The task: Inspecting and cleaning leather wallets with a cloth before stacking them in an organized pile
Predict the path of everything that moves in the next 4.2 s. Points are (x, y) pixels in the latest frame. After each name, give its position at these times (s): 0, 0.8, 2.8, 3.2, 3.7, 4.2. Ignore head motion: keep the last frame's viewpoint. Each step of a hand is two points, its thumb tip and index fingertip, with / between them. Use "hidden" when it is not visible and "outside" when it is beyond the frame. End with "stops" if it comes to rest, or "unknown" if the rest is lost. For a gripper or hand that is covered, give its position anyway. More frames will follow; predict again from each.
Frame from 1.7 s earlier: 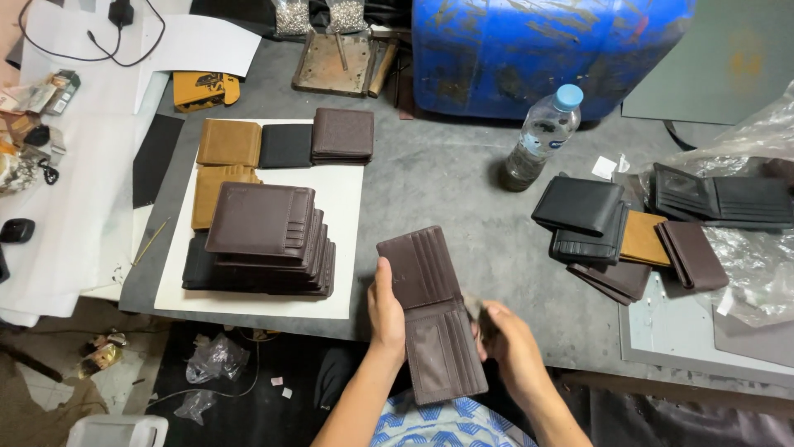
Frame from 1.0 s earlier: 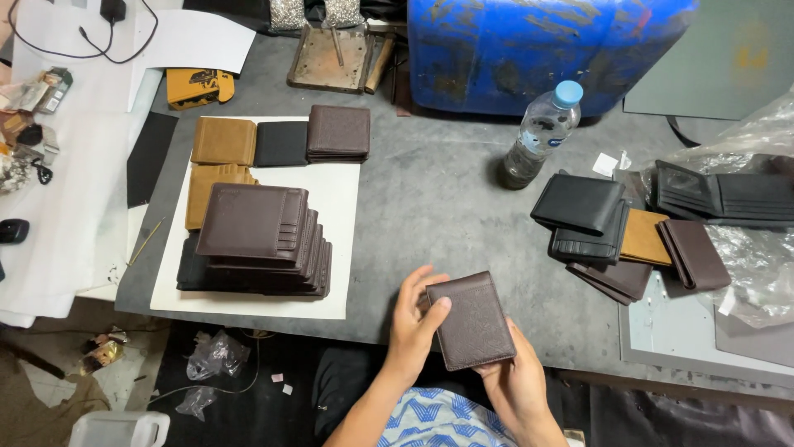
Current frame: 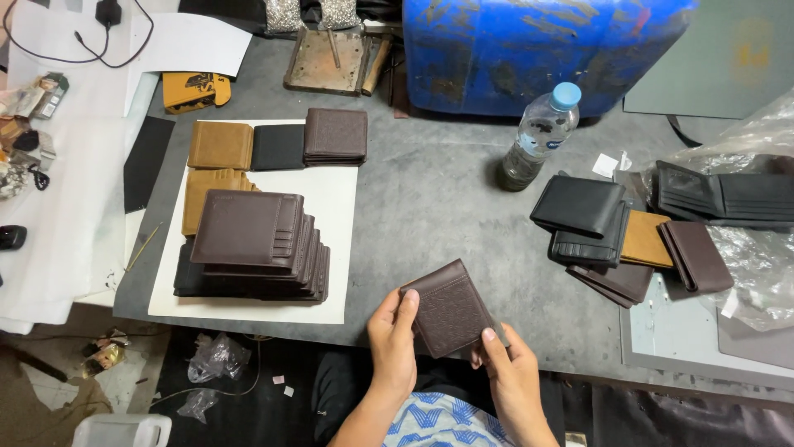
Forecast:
dark brown textured leather wallet: (448, 308) (409, 303) (330, 124) stops
small grey-beige cleaning cloth: hidden hidden (405, 165) (468, 300) (648, 315) (715, 292)
left hand: (411, 292)/(426, 290) (386, 290)/(390, 278) (387, 299)/(402, 289) (406, 294)/(418, 290) (430, 309)/(443, 307) (453, 303)/(465, 302)
right hand: (487, 330)/(476, 335) (443, 322)/(439, 330) (394, 156)/(403, 179) (483, 307)/(472, 290) (652, 296)/(653, 296) (678, 270)/(740, 273)

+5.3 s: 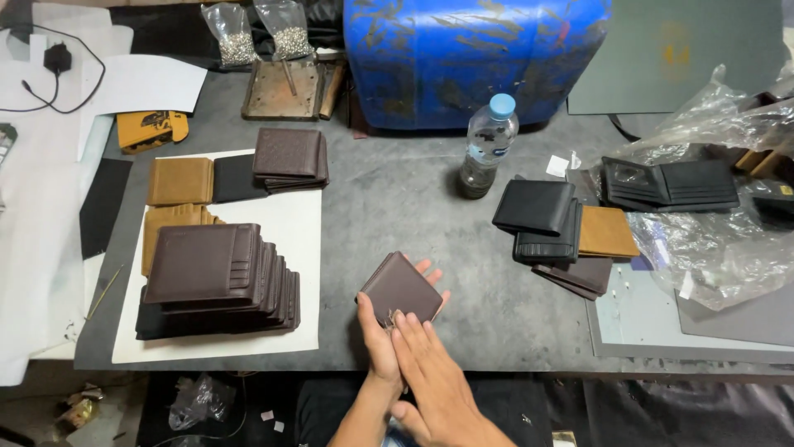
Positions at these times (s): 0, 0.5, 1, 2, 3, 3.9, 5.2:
dark brown bifold leather wallet: (401, 291) (394, 298) (406, 293) (404, 300) (408, 319) (400, 318) (412, 327)
small grey-beige cleaning cloth: (393, 319) hidden hidden hidden hidden (447, 341) (456, 358)
left hand: (361, 294)/(408, 259) (363, 301)/(398, 264) (345, 288)/(389, 258) (351, 310)/(383, 265) (388, 299)/(418, 261) (359, 289)/(393, 252) (371, 293)/(420, 299)
right hand: (395, 411)/(395, 332) (399, 343)/(417, 264) (351, 394)/(349, 304) (432, 295)/(428, 274) (388, 375)/(400, 296) (446, 344)/(435, 323) (435, 355)/(444, 336)

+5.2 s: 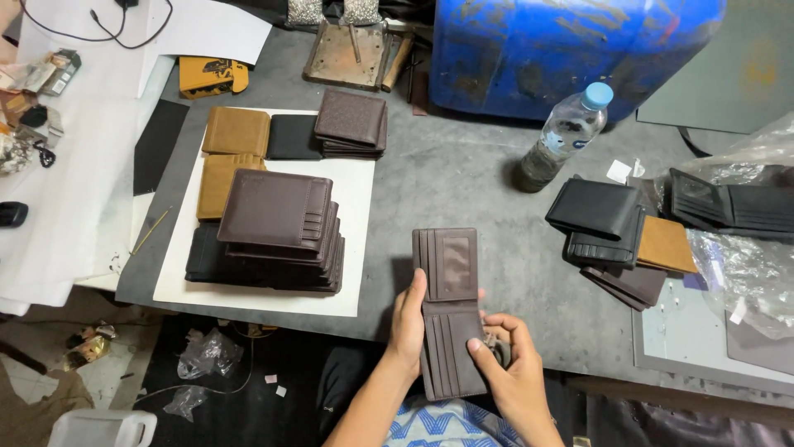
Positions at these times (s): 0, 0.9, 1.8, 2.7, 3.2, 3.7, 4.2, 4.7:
dark brown bifold leather wallet: (449, 310) (446, 289) (462, 289) (462, 314) (462, 286) (445, 281) (428, 290) (420, 292)
small grey-beige cleaning cloth: (495, 346) (437, 292) (470, 305) (513, 292) (468, 279) (423, 279) (449, 265) (402, 307)
left hand: (421, 270)/(467, 283) (423, 273)/(436, 302) (440, 279)/(451, 309) (427, 278)/(452, 275) (434, 281)/(487, 279) (415, 276)/(452, 271) (398, 268)/(443, 260) (378, 265)/(435, 271)
right hand: (474, 341)/(484, 323) (440, 336)/(434, 307) (457, 339)/(450, 316) (526, 306)/(533, 296) (443, 353)/(454, 292) (418, 351)/(422, 284) (412, 347)/(439, 284) (407, 374)/(396, 326)

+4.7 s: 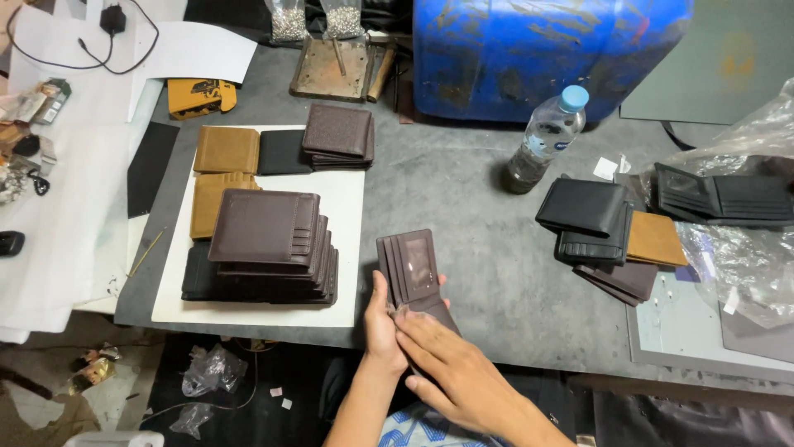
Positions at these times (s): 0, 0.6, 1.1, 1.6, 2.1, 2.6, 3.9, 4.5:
dark brown bifold leather wallet: (418, 296) (415, 285) (429, 291) (425, 287) (438, 280) (443, 274) (452, 286) (444, 292)
small grey-beige cleaning cloth: (399, 312) (429, 366) (503, 353) (537, 281) (629, 90) (588, 95) (557, 130) (526, 256)
clear plastic bottle with blue cap: (546, 139) (546, 139) (546, 139) (546, 139) (546, 139) (547, 140) (528, 153) (532, 145)
left hand: (375, 271)/(432, 274) (364, 256)/(432, 250) (376, 259)/(433, 243) (376, 260)/(423, 243) (393, 252)/(440, 243) (399, 245)/(450, 240) (403, 252)/(458, 245) (395, 258)/(451, 251)
right hand: (407, 379)/(395, 331) (448, 370)/(435, 352) (505, 333)/(489, 320) (554, 283)/(538, 266) (645, 119)/(634, 82) (595, 110)/(589, 76) (560, 146)/(559, 110) (542, 252)/(534, 236)

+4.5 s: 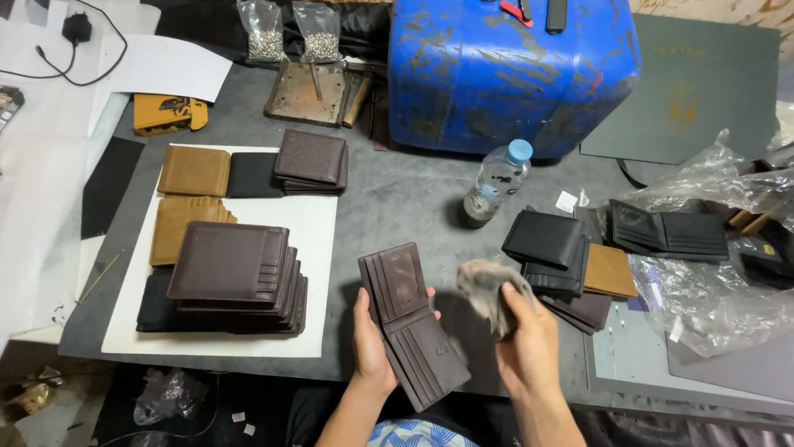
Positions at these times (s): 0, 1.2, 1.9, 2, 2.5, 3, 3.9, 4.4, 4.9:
dark brown bifold leather wallet: (411, 324) (385, 324) (390, 321) (396, 324) (405, 326) (422, 351) (419, 357) (424, 362) (414, 348)
small grey-beige cleaning cloth: (489, 291) (419, 351) (425, 365) (422, 351) (452, 325) (409, 312) (432, 336) (443, 295) (426, 336)
left hand: (362, 290)/(418, 282) (337, 303)/(390, 285) (343, 294)/(410, 283) (354, 295)/(412, 284) (354, 299)/(419, 291) (388, 304)/(425, 289) (395, 306)/(416, 302) (400, 309)/(434, 306) (378, 302)/(425, 301)
right hand: (503, 288)/(497, 271) (432, 380)/(418, 347) (438, 406)/(420, 368) (423, 372)/(420, 330) (453, 339)/(453, 304) (406, 357)/(395, 309) (444, 367)/(426, 335) (445, 308)/(443, 272) (434, 355)/(426, 320)

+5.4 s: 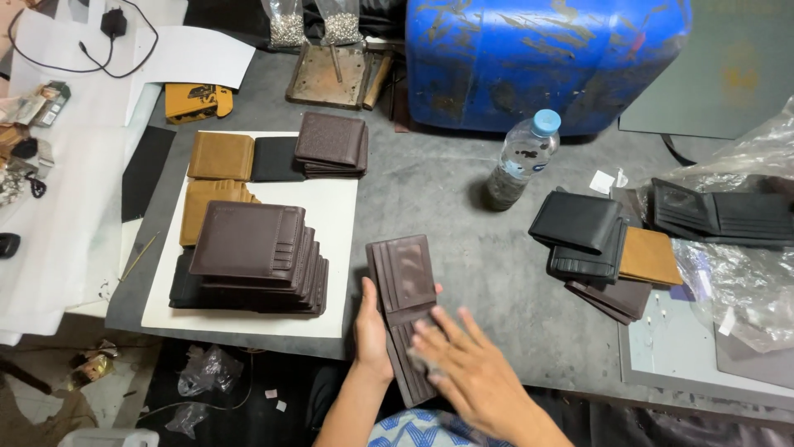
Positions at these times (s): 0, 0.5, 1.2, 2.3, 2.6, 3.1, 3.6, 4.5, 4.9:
dark brown bifold leather wallet: (408, 315) (428, 302) (452, 313) (456, 367) (430, 362) (423, 363) (422, 358) (405, 318) (427, 313)
small grey-beige cleaning cloth: (421, 354) (414, 335) (529, 340) (500, 281) (527, 256) (472, 354) (471, 359) (465, 438) (486, 349)
left hand: (364, 279)/(427, 282) (385, 283)/(444, 282) (400, 308)/(425, 267) (452, 356)/(470, 299) (452, 321)/(456, 306) (436, 310)/(448, 300) (438, 308)/(453, 299) (378, 276)/(384, 263) (407, 288)/(405, 276)
right hand: (429, 378)/(408, 341) (410, 367)/(410, 331) (527, 338)/(508, 324) (505, 299)/(486, 290) (527, 274)/(524, 251) (485, 356)/(465, 334) (491, 355)/(464, 331) outside/(469, 437) (474, 351)/(481, 329)

